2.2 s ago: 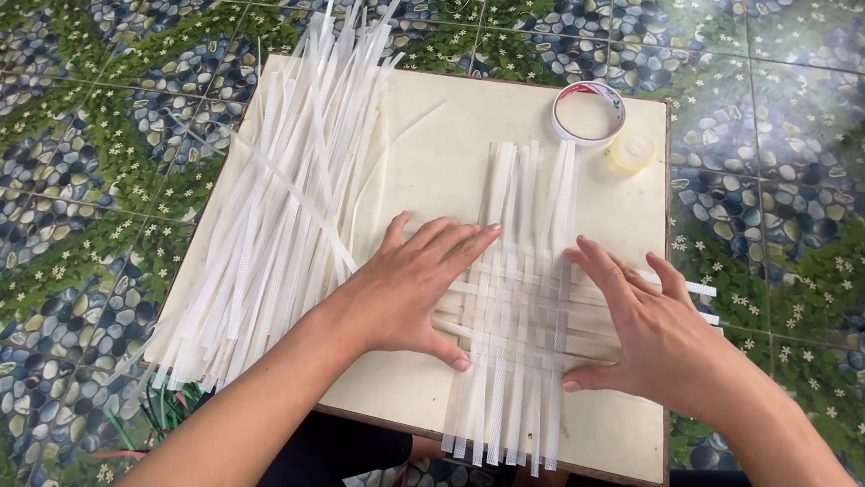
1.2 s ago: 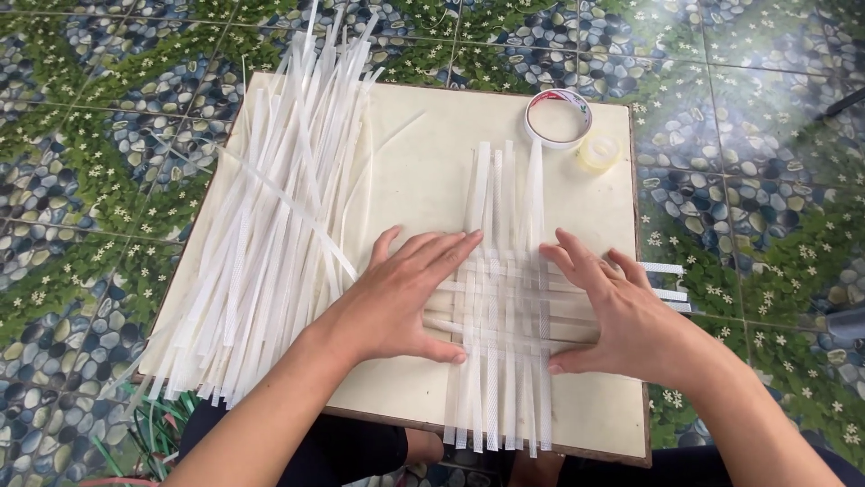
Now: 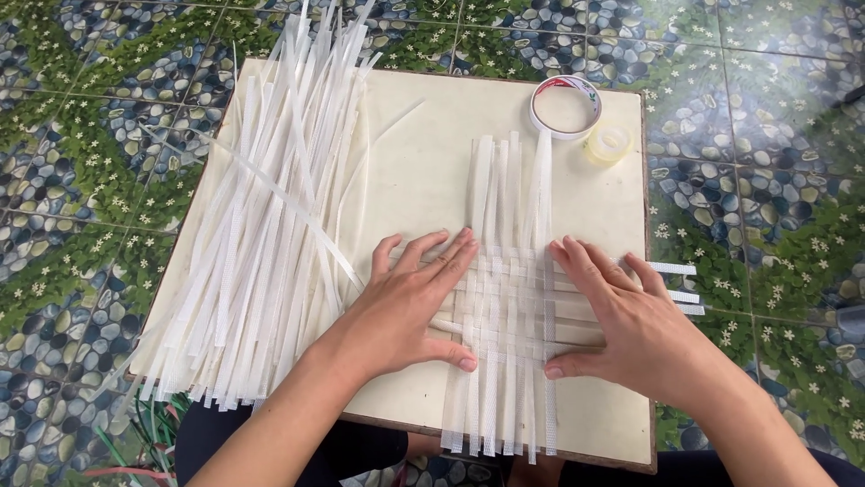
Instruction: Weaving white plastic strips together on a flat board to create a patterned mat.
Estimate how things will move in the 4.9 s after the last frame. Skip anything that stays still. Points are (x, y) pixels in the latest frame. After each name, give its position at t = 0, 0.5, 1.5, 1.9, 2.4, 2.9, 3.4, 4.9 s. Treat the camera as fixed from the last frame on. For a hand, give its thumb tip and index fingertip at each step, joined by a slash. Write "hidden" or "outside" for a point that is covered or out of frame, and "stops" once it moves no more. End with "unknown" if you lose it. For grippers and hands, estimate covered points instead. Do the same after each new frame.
woven mat of white plastic strips: (508, 303) (509, 306) (514, 302) (516, 277) (512, 275) (513, 283) (510, 283) (510, 274)
left hand: (473, 372)/(475, 241) (470, 377)/(476, 246) (482, 372)/(479, 248) (485, 344)/(492, 262) (477, 409)/(504, 368) (474, 431)/(499, 375) (475, 431)/(490, 384) (460, 341)/(462, 208)
right hand: (545, 374)/(557, 244) (542, 376)/(556, 246) (541, 370)/(552, 244) (546, 340)/(561, 225) (517, 396)/(515, 310) (520, 400)/(515, 320) (505, 388)/(509, 310) (556, 350)/(574, 225)

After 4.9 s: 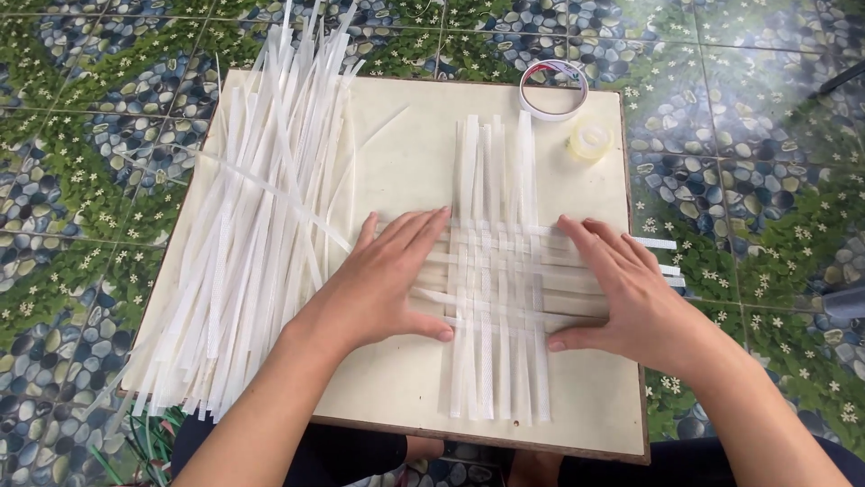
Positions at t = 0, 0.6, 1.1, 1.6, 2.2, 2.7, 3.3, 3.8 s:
left hand: (452, 342)/(447, 210) (452, 346)/(451, 225) (450, 315)/(450, 234) (449, 317)/(451, 239) (451, 345)/(451, 223) (444, 337)/(453, 222) (462, 345)/(442, 226) (526, 483)/(530, 465)
right hand: (546, 347)/(559, 223) (549, 333)/(555, 220) (559, 318)/(557, 226) (563, 311)/(559, 224) (551, 339)/(556, 221) (551, 339)/(556, 225) (592, 304)/(613, 191) (742, 199)/(750, 160)

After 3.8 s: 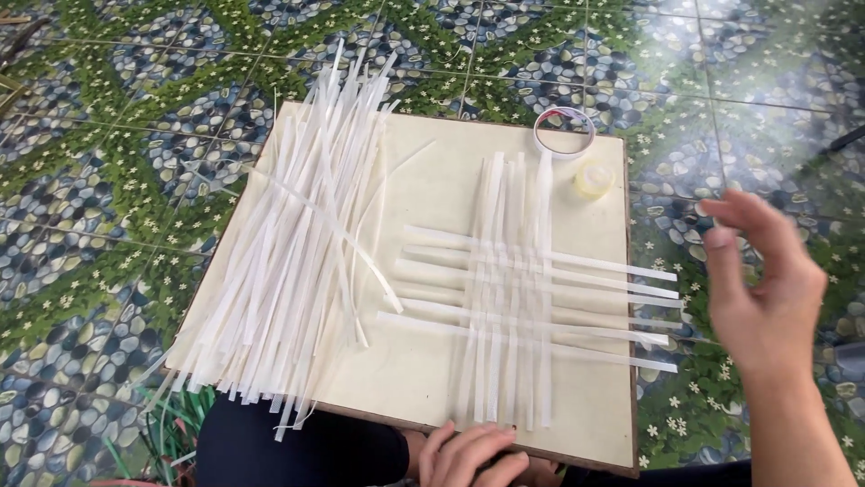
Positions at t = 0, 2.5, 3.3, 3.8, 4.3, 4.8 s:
woven mat of white plastic strips: (510, 291) (510, 291) (510, 291) (510, 291) (497, 267) (497, 260)
left hand: (521, 469)/(526, 456) (151, 122)/(175, 105) (347, 173)/(339, 54) (498, 299)/(487, 242) (526, 337)/(487, 262) (501, 307)/(477, 238)
right hand: (716, 229)/(724, 197) (800, 308)/(771, 268) unknown

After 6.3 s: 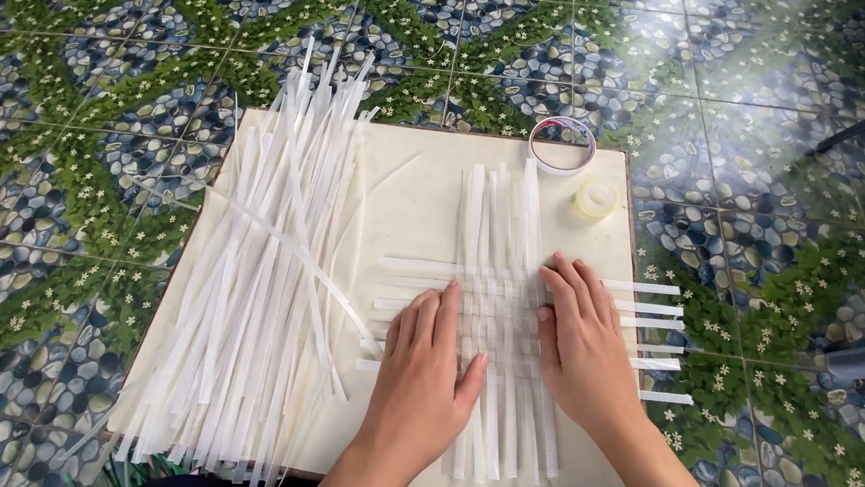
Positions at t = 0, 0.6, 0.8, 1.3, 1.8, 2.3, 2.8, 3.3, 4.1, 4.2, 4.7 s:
woven mat of white plastic strips: (501, 327) (504, 327) (506, 327) (505, 334) (510, 337) (513, 324) (518, 323) (520, 319) (501, 336) (506, 337) (498, 335)
left hand: (484, 355)/(455, 287) (448, 329)/(462, 286) (444, 327)/(461, 289) (448, 329)/(463, 291) (453, 331)/(467, 293) (455, 330)/(468, 294) (461, 327)/(467, 297) (464, 326)/(463, 301) (497, 358)/(493, 318) (539, 391)/(519, 323) (541, 388)/(515, 316)
right hand: (545, 315)/(542, 276) (503, 336)/(536, 270) (501, 337)/(534, 272) (470, 410)/(498, 288) (462, 383)/(462, 347) (474, 366)/(460, 325) (478, 365)/(468, 329) (482, 364)/(471, 328) (671, 323)/(670, 360) (670, 324)/(684, 374) (668, 331)/(663, 358)

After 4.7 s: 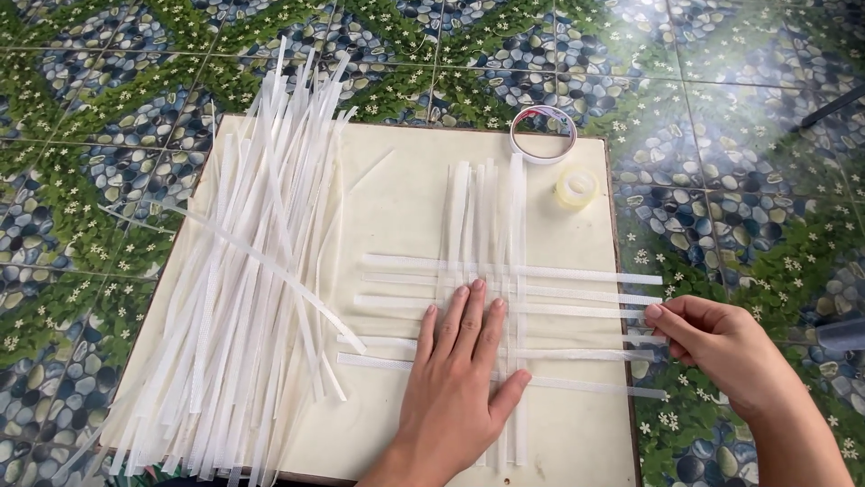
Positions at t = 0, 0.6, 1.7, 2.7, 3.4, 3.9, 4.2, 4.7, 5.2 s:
left hand: (528, 371)/(500, 301) (534, 372)/(508, 302) (535, 371)/(511, 301) (534, 372)/(512, 302) (536, 372)/(522, 307) (536, 372)/(523, 306) stops
right hand: (653, 309)/(649, 335) (651, 321)/(642, 325) (569, 311)/(582, 330) (655, 275)/(655, 284) (651, 309)/(639, 308) (634, 300)/(627, 308) (605, 294)/(595, 296) (580, 292)/(578, 300) (575, 291)/(578, 300)

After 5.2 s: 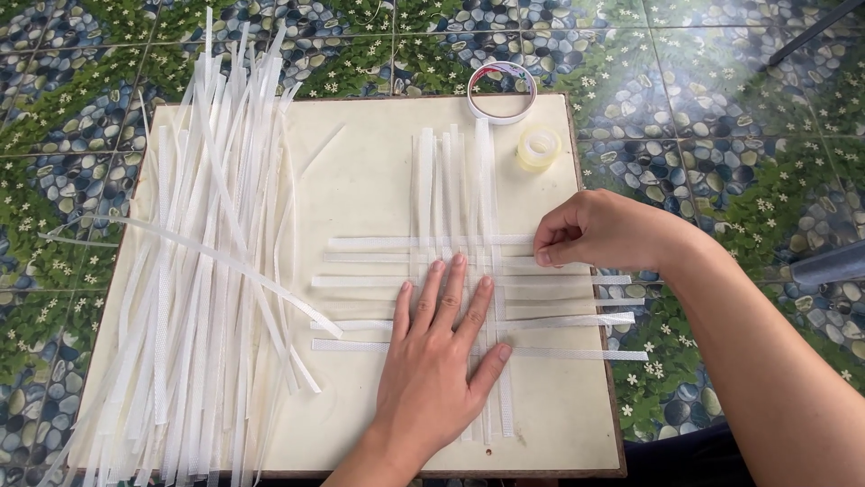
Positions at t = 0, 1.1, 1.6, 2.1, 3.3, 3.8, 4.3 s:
right hand: (540, 261)/(544, 270) (528, 261)/(531, 267) (527, 261)/(531, 268) (531, 264)/(536, 264) (604, 235)/(600, 249) (592, 236)/(587, 248) (588, 235)/(584, 247)

